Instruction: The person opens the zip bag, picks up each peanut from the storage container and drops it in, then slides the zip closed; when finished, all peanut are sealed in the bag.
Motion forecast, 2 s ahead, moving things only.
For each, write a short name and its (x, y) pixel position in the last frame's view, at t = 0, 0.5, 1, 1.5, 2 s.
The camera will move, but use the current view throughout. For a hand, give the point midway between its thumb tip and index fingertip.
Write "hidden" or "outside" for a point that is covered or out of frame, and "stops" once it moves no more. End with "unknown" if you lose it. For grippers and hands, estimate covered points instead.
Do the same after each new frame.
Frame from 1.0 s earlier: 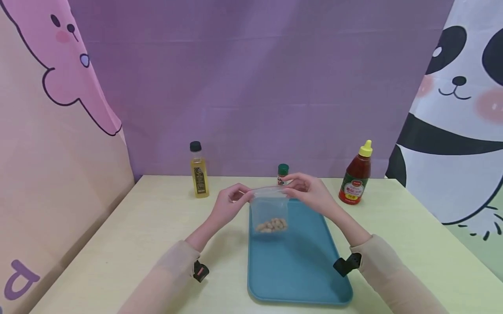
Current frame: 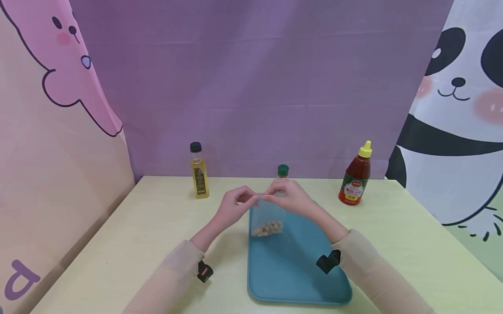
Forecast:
clear zip bag with peanuts: (267, 216) (267, 214) (259, 212) (224, 220) (225, 232)
left hand: (268, 196) (263, 194) (251, 193) (223, 198) (225, 207)
right hand: (272, 197) (288, 197) (283, 193) (253, 199) (254, 203)

